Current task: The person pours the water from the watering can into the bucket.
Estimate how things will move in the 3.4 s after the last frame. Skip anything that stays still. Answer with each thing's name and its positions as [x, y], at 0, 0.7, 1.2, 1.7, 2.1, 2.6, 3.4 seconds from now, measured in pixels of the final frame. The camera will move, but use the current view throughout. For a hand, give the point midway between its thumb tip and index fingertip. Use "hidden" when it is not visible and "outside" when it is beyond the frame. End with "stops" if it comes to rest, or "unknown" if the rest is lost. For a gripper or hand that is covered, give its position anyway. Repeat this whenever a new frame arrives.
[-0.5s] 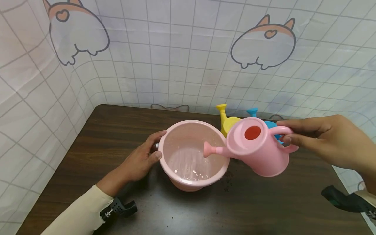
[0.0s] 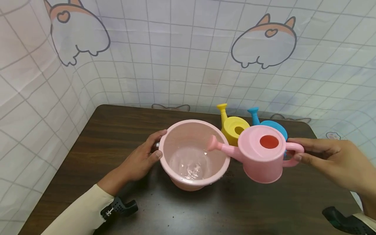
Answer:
pink watering can: [262, 155] [276, 154] [300, 139] [314, 128] [316, 127] [311, 132] [303, 140]
right hand: [288, 148] [298, 158] [322, 150] [332, 138] [332, 136] unknown

